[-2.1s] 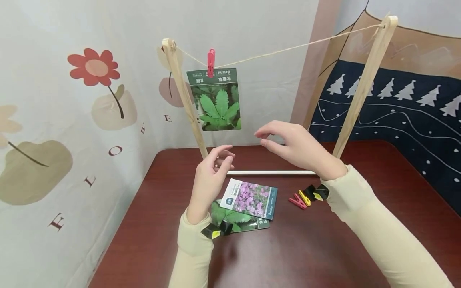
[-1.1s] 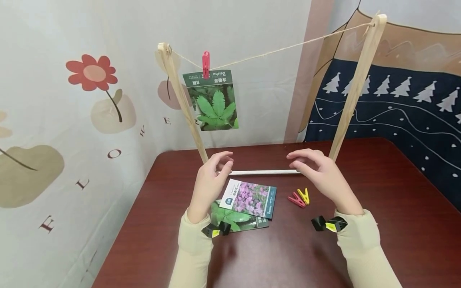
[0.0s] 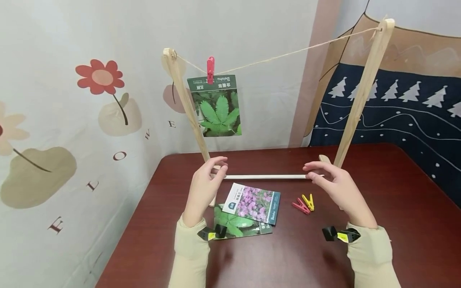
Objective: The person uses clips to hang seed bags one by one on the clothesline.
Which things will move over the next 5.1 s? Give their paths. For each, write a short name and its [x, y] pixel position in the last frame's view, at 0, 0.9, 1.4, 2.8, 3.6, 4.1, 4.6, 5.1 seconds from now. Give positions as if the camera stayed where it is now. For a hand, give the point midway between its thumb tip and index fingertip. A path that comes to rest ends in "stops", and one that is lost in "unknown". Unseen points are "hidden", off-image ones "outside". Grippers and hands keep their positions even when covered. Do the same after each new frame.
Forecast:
left hand: [221, 163] [225, 170] [223, 167] [226, 173] [231, 190] stops
right hand: [303, 172] [303, 179] [302, 190] [303, 193] [301, 191] [300, 191] stops

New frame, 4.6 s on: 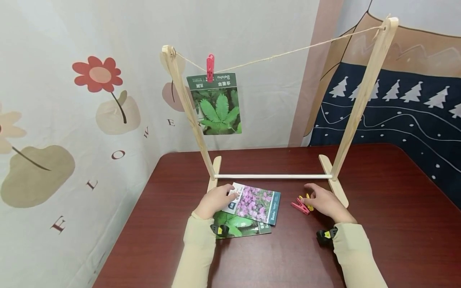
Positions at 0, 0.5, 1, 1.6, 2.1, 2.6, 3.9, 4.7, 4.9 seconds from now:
purple flower seed packet: [251, 203] [252, 204] [254, 204] [254, 203] [255, 204] [256, 205] [259, 207] [259, 221] [258, 222]
green leaf seed packet: [241, 223] [241, 223] [241, 223] [241, 223] [243, 225] [243, 226] [242, 229] [224, 220] [224, 220]
left hand: [230, 192] [230, 192] [232, 194] [231, 194] [229, 193] [228, 194] [228, 197] [230, 207] [229, 206]

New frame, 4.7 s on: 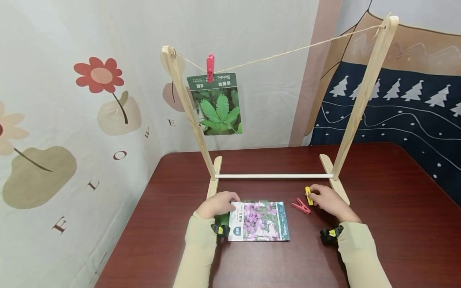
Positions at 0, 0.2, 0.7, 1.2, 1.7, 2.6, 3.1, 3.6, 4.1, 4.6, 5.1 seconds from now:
purple flower seed packet: [259, 221] [259, 221] [256, 217] [255, 210] [255, 211] [256, 214] [254, 212] [254, 206] [254, 211] stops
green leaf seed packet: [225, 220] [225, 220] [225, 220] [225, 220] [225, 220] [225, 220] [248, 233] [248, 229] [250, 232] stops
left hand: [231, 206] [230, 206] [226, 203] [226, 198] [229, 200] [230, 204] [228, 201] [228, 199] [228, 203] stops

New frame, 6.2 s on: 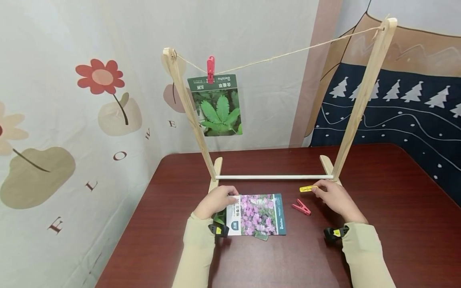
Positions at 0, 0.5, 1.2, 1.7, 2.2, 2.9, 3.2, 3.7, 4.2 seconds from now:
purple flower seed packet: [256, 214] [253, 215] [254, 205] [256, 195] [253, 197] [258, 191] [259, 188] [259, 186] [260, 184]
yellow clothespin: [308, 189] [308, 186] [308, 184] [309, 184] [313, 183] [311, 181] [311, 179] stops
green leaf seed packet: [222, 217] [221, 213] [240, 218] [255, 207] [258, 200] stops
right hand: [307, 189] [306, 187] [305, 185] [307, 183] [310, 182] [309, 180] [309, 179] stops

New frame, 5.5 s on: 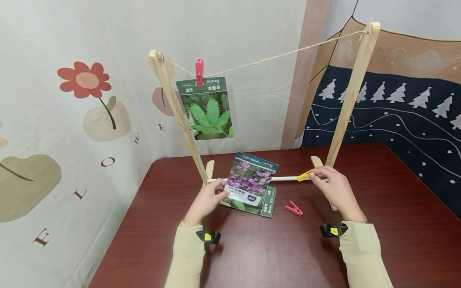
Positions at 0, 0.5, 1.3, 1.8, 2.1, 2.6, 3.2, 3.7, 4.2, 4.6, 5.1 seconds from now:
purple flower seed packet: [251, 179] [253, 176] [252, 173] [252, 167] [252, 163] [254, 157] [259, 149] [265, 144] [262, 132] [259, 125] [258, 122]
yellow clothespin: [305, 176] [305, 174] [306, 173] [306, 172] [306, 171] [306, 170] [305, 171] [309, 169] [309, 169] [308, 168] [308, 158]
left hand: [222, 192] [225, 189] [225, 185] [223, 181] [222, 178] [222, 174] [229, 172] [237, 166] [236, 160] [234, 154] [235, 148]
right hand: [304, 175] [304, 174] [305, 172] [305, 172] [304, 172] [305, 172] [305, 172] [308, 170] [308, 170] [307, 169] [309, 159]

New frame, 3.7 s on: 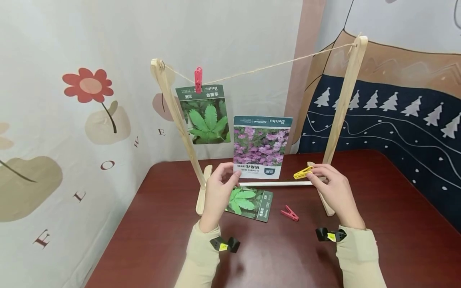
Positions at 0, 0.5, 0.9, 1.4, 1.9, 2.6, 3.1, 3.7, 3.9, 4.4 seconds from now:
purple flower seed packet: [261, 148] [258, 137] [255, 130] [254, 127] [248, 123] [249, 117] [247, 114] stops
yellow clothespin: [303, 173] [303, 173] [302, 172] [303, 162] [297, 152] [274, 134] [266, 117] [265, 92] [264, 86] [257, 70]
left hand: [233, 170] [232, 163] [230, 157] [231, 152] [227, 149] [228, 143] stops
right hand: [303, 174] [303, 174] [302, 173] [303, 164] [295, 156] [271, 139] [264, 123] [263, 92] [261, 83] [255, 65]

